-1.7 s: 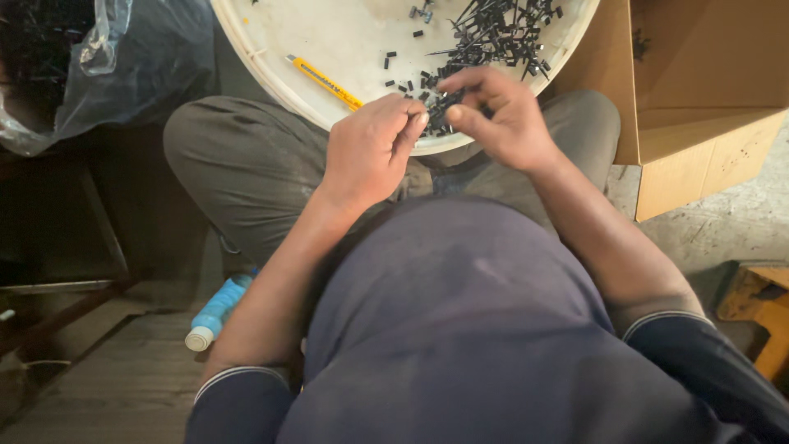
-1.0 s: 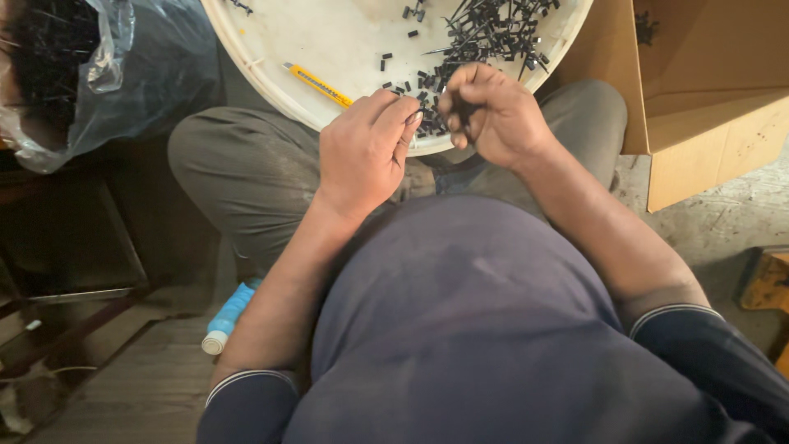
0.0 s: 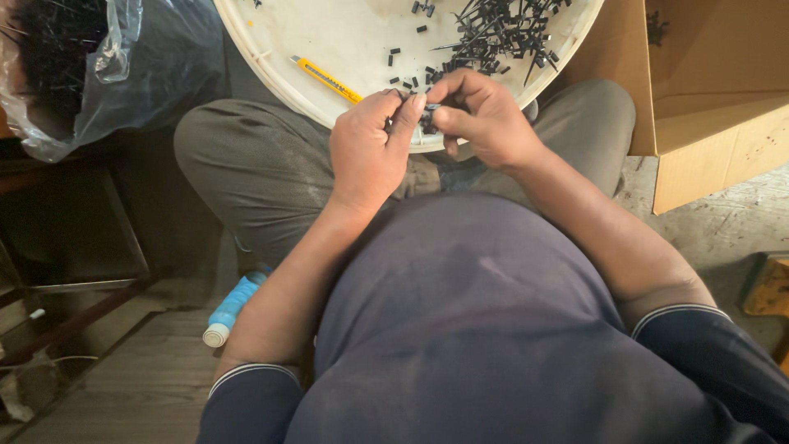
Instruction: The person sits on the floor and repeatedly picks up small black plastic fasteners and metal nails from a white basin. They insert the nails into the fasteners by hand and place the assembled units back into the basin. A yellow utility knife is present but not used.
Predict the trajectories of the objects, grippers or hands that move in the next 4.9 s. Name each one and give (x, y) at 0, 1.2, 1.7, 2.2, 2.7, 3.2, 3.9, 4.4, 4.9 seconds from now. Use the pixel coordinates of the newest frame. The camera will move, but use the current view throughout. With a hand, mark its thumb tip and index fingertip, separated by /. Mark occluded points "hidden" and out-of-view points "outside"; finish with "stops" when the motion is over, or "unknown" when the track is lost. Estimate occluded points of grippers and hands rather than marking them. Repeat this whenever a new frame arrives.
bunch of black plastic stems: (391, 123) (418, 136) (355, 112) (368, 128) (374, 80) (297, 108) (340, 95) (356, 108) (376, 123)
black plastic sprue with caps: hidden hidden hidden hidden (303, 15) (303, 15) (349, 72) (392, 131) (411, 110)
left hand: (421, 97)/(408, 112) (437, 104)/(422, 105) (333, 72)/(343, 86) (364, 85)/(375, 110) (393, 76)/(377, 56) (309, 80)/(323, 74) (363, 84)/(343, 64) (403, 124)/(406, 108) (401, 97)/(390, 93)
right hand: (442, 110)/(438, 103) (433, 115)/(436, 125) (456, 92)/(467, 93) outside (410, 33)/(408, 27) (346, 9)/outside (384, 55)/(383, 48) (425, 114)/(411, 104) (425, 117)/(429, 93)

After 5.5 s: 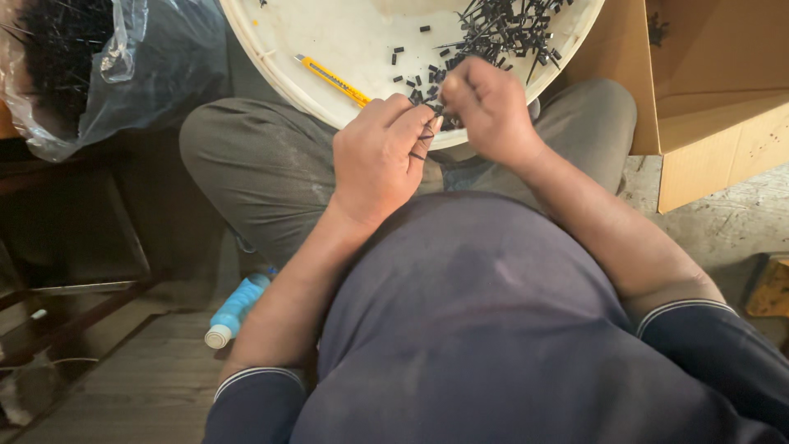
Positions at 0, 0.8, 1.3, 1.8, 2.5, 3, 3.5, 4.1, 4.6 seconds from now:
bunch of black plastic stems: (420, 144) (409, 132) (384, 108) (400, 128) (411, 124) (360, 112) (347, 96) (406, 83) (409, 96)
black plastic sprue with caps: (441, 109) (427, 112) (453, 89) (427, 107) (429, 114) hidden hidden hidden hidden
left hand: (437, 125)/(428, 117) (423, 110)/(415, 105) (405, 89)/(400, 120) (429, 111)/(408, 125) (426, 111)/(406, 119) (363, 82)/(367, 86) (371, 73)/(358, 98) (414, 64)/(398, 77) (409, 65)/(396, 71)
right hand: (446, 80)/(449, 89) (432, 117)/(435, 116) (455, 91)/(464, 86) (433, 111)/(435, 102) (428, 122)/(428, 129) (444, 104)/(454, 99) (491, 110)/(495, 101) (473, 120)/(494, 105) (495, 143)/(504, 131)

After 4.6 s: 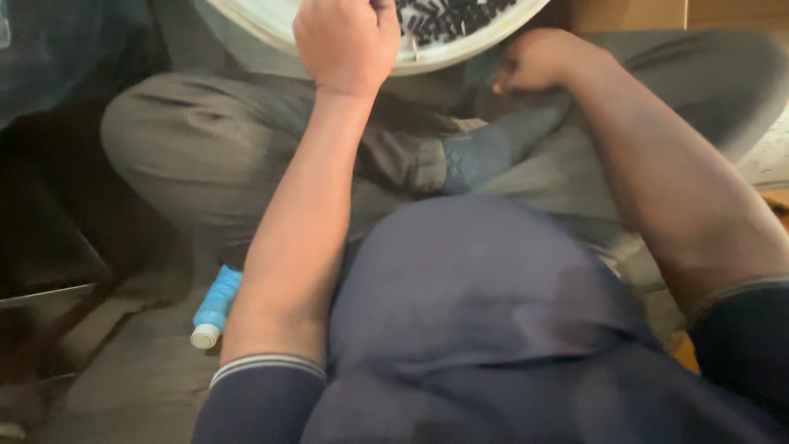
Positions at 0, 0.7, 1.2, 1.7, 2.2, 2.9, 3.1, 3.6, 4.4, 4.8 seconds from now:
bunch of black plastic stems: (387, 41) (394, 68) (406, 62) (399, 19) (393, 28) (385, 39) (361, 46) (366, 77) (409, 66) (417, 94)
black plastic sprue with caps: hidden hidden hidden hidden hidden hidden hidden outside (458, 20) (480, 4)
left hand: outside/(367, 0) (402, 38)/(390, 49) (416, 29)/(399, 42) outside outside (400, 36)/(393, 32) (387, 26)/(390, 33) (378, 33)/(388, 28) (456, 35)/(446, 18) (448, 40)/(451, 16)
right hand: (493, 91)/(504, 74) (417, 70)/(426, 69) (432, 80)/(440, 81) (517, 77)/(524, 68) (481, 58)/(492, 23) (471, 74)/(488, 64) (486, 67)/(497, 55) outside (469, 24)/(457, 5) outside

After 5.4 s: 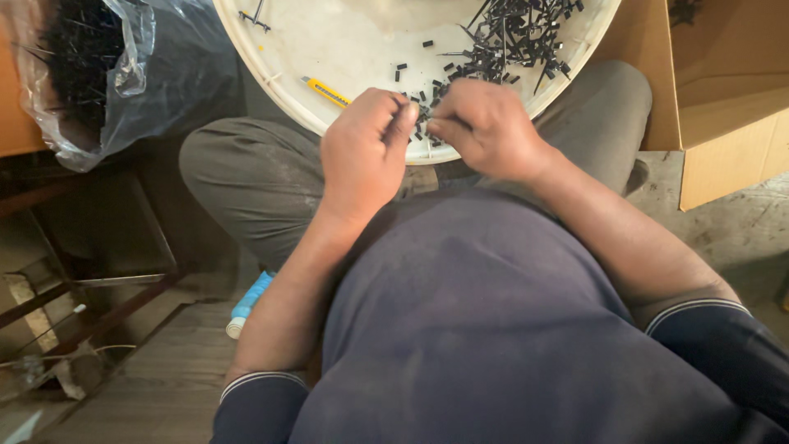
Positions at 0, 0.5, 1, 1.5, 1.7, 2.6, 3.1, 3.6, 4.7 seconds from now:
bunch of black plastic stems: (392, 127) (384, 127) (412, 152) (391, 124) (369, 114) (382, 137) (389, 127) (401, 145) (373, 108)
black plastic sprue with caps: (424, 112) (426, 108) (450, 107) (421, 131) hidden hidden hidden hidden hidden
black plastic sprue with caps: hidden hidden hidden hidden hidden (520, 17) (510, 75) (435, 109) (442, 115)
left hand: (414, 110)/(407, 113) (415, 106)/(399, 113) (430, 122)/(417, 120) (412, 111)/(401, 129) (364, 87)/(366, 96) (397, 104)/(405, 99) (424, 122)/(415, 95) (433, 113)/(421, 111) (401, 92)/(399, 115)
right hand: (432, 124)/(444, 117) (453, 110)/(444, 98) (448, 83)/(451, 100) (429, 141)/(439, 136) (447, 117)/(454, 116) (512, 21)/(523, 12) (505, 72)/(513, 70) (448, 113)/(450, 102) (445, 105)/(459, 102)

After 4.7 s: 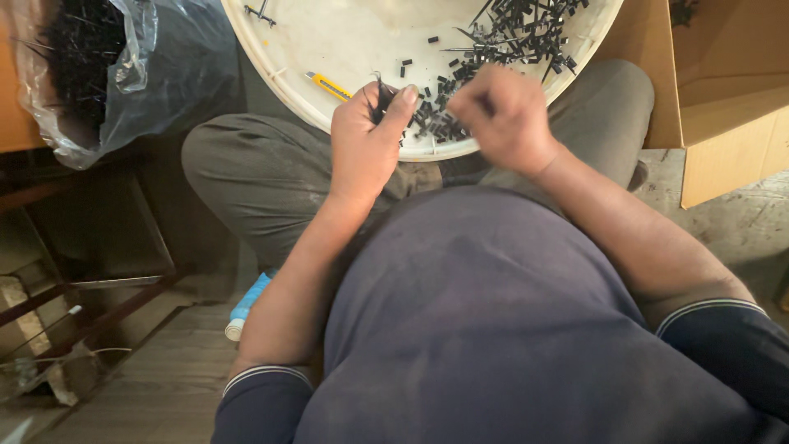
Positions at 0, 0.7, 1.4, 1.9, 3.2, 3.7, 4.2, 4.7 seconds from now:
bunch of black plastic stems: (383, 102) (431, 139) (429, 130) (408, 124) outside hidden hidden hidden
black plastic sprue with caps: (451, 111) (450, 110) (442, 111) (430, 122) hidden hidden hidden hidden
black plastic sprue with caps: hidden hidden hidden hidden (539, 12) (477, 75) (431, 104) (433, 107)
left hand: (412, 86)/(409, 110) (451, 111)/(434, 116) (442, 111)/(427, 114) (425, 111)/(407, 127) outside (433, 104)/(407, 59) (427, 113)/(419, 112) (423, 107)/(414, 104)
right hand: (454, 101)/(468, 99) (444, 90)/(452, 108) (438, 120)/(444, 132) (429, 140)/(436, 137) (536, 0)/(545, 19) (480, 62)/(486, 76) (443, 100)/(449, 106) (441, 106)/(446, 118)

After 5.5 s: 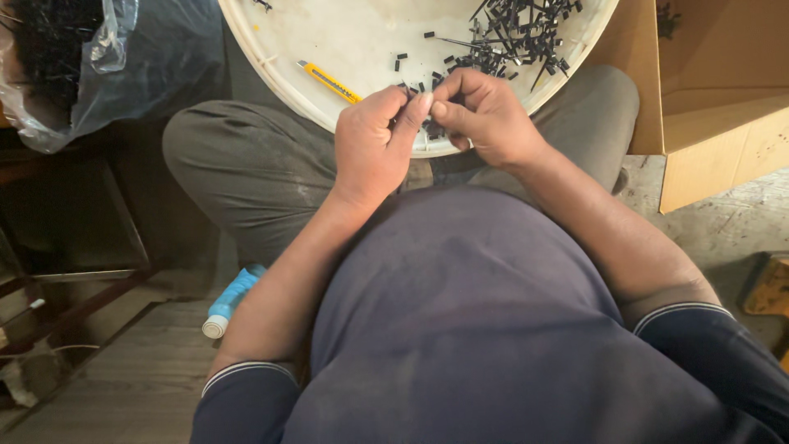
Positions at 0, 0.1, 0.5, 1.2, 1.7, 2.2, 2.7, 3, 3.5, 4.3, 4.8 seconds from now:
black plastic sprue with caps: (433, 104) (439, 102) (441, 120) (386, 108) hidden hidden hidden hidden hidden hidden hidden
black plastic sprue with caps: hidden hidden hidden hidden (482, 44) (448, 75) (408, 67) (409, 74) (399, 66) (440, 89) (447, 98)
left hand: (428, 96)/(409, 116) (436, 103)/(416, 117) (431, 108)/(417, 112) (358, 79)/(368, 90) (404, 99)/(408, 96) (456, 89)/(450, 75) (421, 68)/(419, 91) (421, 69)/(418, 93) (412, 69)/(414, 90) (436, 92)/(429, 94) (440, 98)/(431, 94)
right hand: (442, 105)/(442, 106) (437, 100)/(443, 112) (450, 108)/(444, 116) (543, 42)/(534, 47) (486, 57)/(502, 55) (455, 60)/(469, 62) (484, 62)/(477, 72) (468, 81)/(462, 84) (469, 105)/(469, 108) (454, 93)/(457, 89) (476, 79)/(465, 90)

